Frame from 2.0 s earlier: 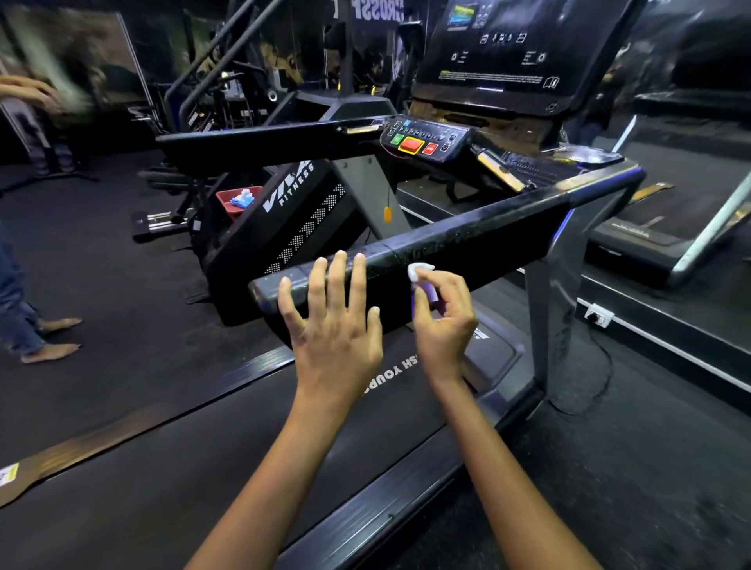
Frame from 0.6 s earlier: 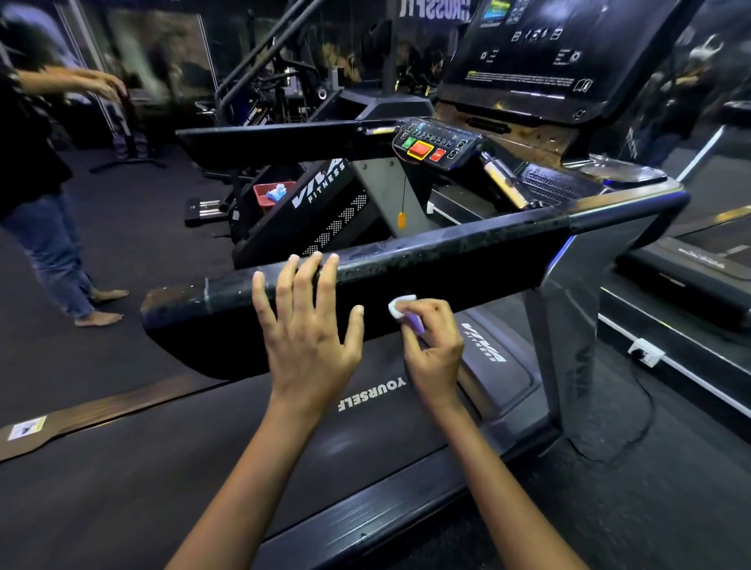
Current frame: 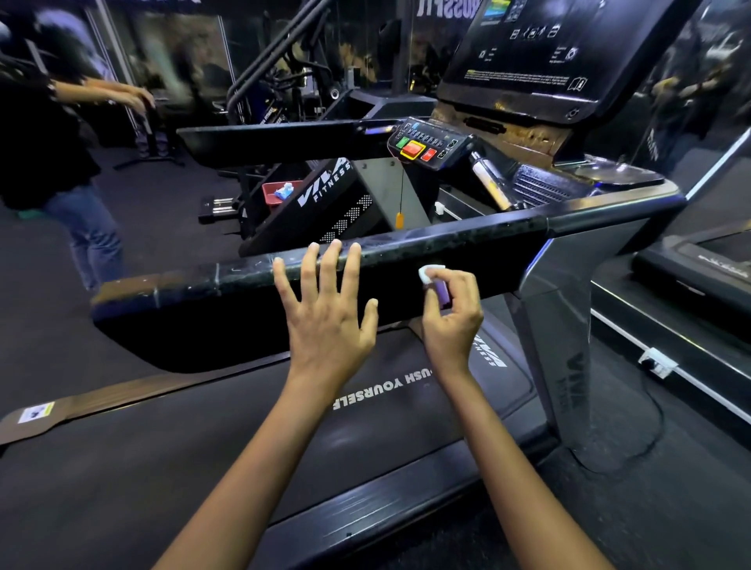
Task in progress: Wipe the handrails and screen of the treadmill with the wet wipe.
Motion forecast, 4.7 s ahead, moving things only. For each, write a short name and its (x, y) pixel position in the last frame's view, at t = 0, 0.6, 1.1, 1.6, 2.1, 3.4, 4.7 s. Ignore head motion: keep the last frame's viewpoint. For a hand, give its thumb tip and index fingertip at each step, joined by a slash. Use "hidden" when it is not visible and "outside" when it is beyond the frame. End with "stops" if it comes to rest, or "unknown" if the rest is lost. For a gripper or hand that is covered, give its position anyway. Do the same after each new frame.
white wet wipe: (432, 277) (447, 291) (509, 273) (519, 242) (543, 218) (506, 268) (455, 268)
left hand: (366, 297)/(343, 245) (422, 281)/(410, 230) (455, 272)/(439, 228) (477, 264)/(459, 222) (477, 268)/(460, 222) (425, 278)/(398, 232) (351, 309)/(322, 251)
right hand: (436, 294)/(427, 276) (459, 299)/(450, 290) (507, 283)/(499, 273) (524, 254)/(515, 242) (548, 222)/(546, 210) (512, 276)/(505, 266) (459, 276)/(452, 261)

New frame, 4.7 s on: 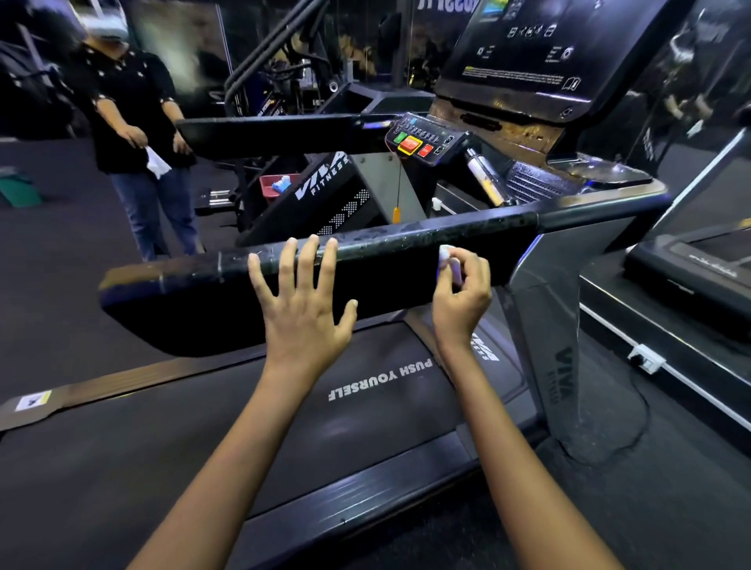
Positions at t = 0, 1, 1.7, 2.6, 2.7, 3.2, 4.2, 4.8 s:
white wet wipe: (448, 261) (372, 288) (290, 307) (239, 326) (216, 315) (158, 314) (156, 284) (174, 278)
left hand: (347, 299)/(320, 242) (244, 302)/(254, 253) (176, 304)/(228, 261) (181, 278)/(219, 262) (177, 277)/(215, 262) (166, 274)/(211, 263) (156, 252)/(236, 280) (200, 251)/(230, 258)
right hand: (451, 268)/(445, 254) (371, 300)/(362, 283) (293, 319)/(282, 302) (238, 344)/(231, 322) (216, 331)/(208, 311) (167, 317)/(145, 304) (160, 299)/(140, 280) (166, 283)/(176, 278)

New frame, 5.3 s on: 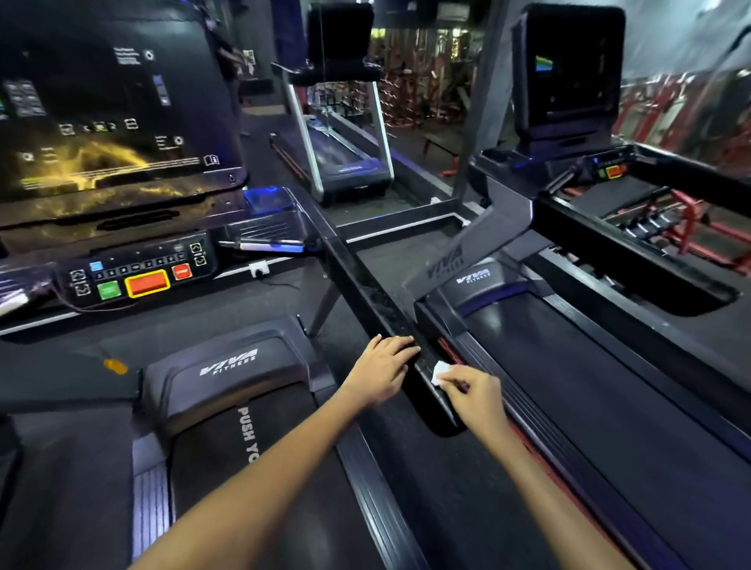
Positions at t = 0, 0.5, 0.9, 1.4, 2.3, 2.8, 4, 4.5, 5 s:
white wet wipe: (441, 373) (438, 368) (426, 358) (406, 329) (377, 297) (373, 292) (348, 252) (349, 257) (376, 292)
left hand: (405, 363)/(417, 342) (397, 347)/(406, 332) (390, 342)/(406, 331) (379, 324)/(392, 306) (361, 290)/(374, 285) (351, 277)/(362, 265) (325, 248)/(342, 243) (332, 253)/(345, 246) (345, 274)/(358, 263)
right hand: (444, 389)/(436, 383) (438, 386)/(431, 376) (425, 374)/(417, 362) (400, 344)/(398, 330) (362, 318)/(363, 295) (369, 308)/(371, 286) (345, 261)/(350, 245) (340, 275)/(350, 252) (368, 304)/(382, 285)

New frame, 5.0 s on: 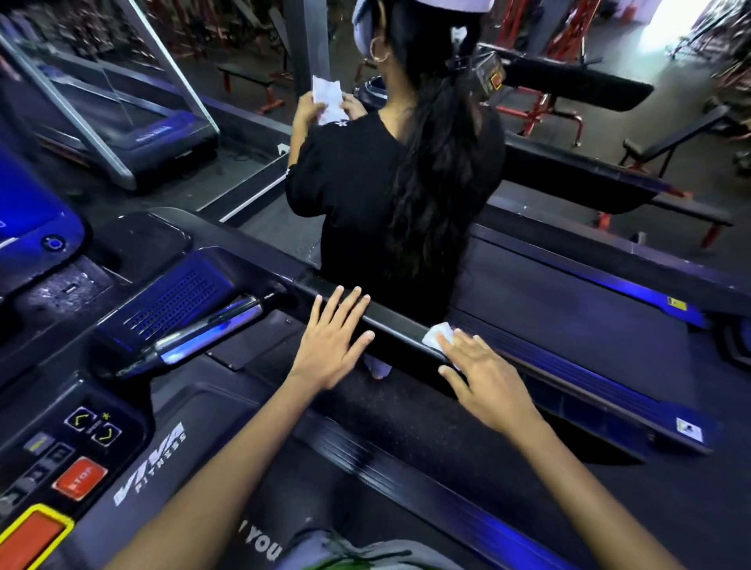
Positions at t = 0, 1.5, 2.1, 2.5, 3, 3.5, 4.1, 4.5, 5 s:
white wet wipe: (439, 337) (435, 340) (196, 333) outside outside outside outside outside outside
left hand: (372, 327)/(362, 297) (418, 380)/(389, 333) (178, 395)/(142, 353) outside outside outside outside outside outside
right hand: (440, 359)/(437, 323) (458, 346)/(436, 322) (224, 333)/(203, 325) outside outside outside outside outside outside

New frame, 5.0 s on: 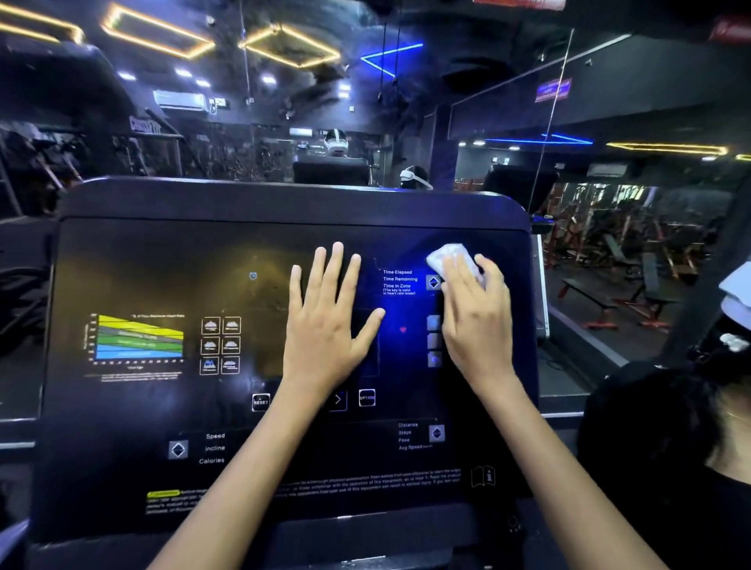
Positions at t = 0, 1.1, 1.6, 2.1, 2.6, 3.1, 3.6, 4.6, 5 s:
white wet wipe: (452, 261) (364, 243) (345, 248) (321, 255) (294, 266) (288, 273) (255, 284) (126, 274) (71, 235)
left hand: (374, 302)/(348, 253) (318, 304)/(290, 253) (315, 303)/(289, 254) (269, 307)/(232, 257) (268, 316)/(231, 259) (258, 320)/(197, 259) (172, 326)/(136, 270) (145, 378)/(99, 331) (143, 378)/(98, 332)
right hand: (454, 284)/(453, 256) (350, 282)/(367, 243) (325, 290)/(343, 248) (308, 298)/(320, 254) (282, 307)/(291, 263) (267, 318)/(287, 267) (248, 317)/(259, 272) (159, 285)/(129, 269) (110, 252)/(95, 251)

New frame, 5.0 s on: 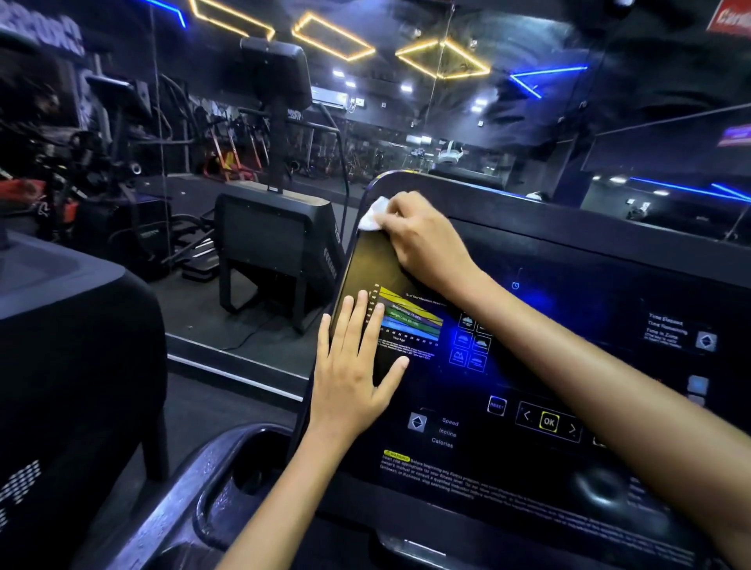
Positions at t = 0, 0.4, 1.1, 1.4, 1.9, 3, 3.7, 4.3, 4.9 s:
white wet wipe: (374, 215) (358, 236) (383, 276) (345, 312) (349, 364) (438, 282) (572, 263) (476, 358) (564, 394)
left hand: (399, 350)/(374, 300) (398, 351)/(374, 302) (384, 371)/(359, 323) (372, 400)/(343, 353) (356, 399)/(322, 352) (409, 357)/(396, 312) (408, 357)/(395, 313) (437, 360)/(428, 315) (483, 374)/(473, 323)
right hand: (396, 236)/(387, 232) (385, 255)/(371, 246) (411, 289)/(392, 282) (378, 332)/(354, 325) (376, 376)/(350, 370) (456, 306)/(430, 287) (580, 293)/(564, 260) (501, 372)/(476, 352) (588, 412)/(557, 389)

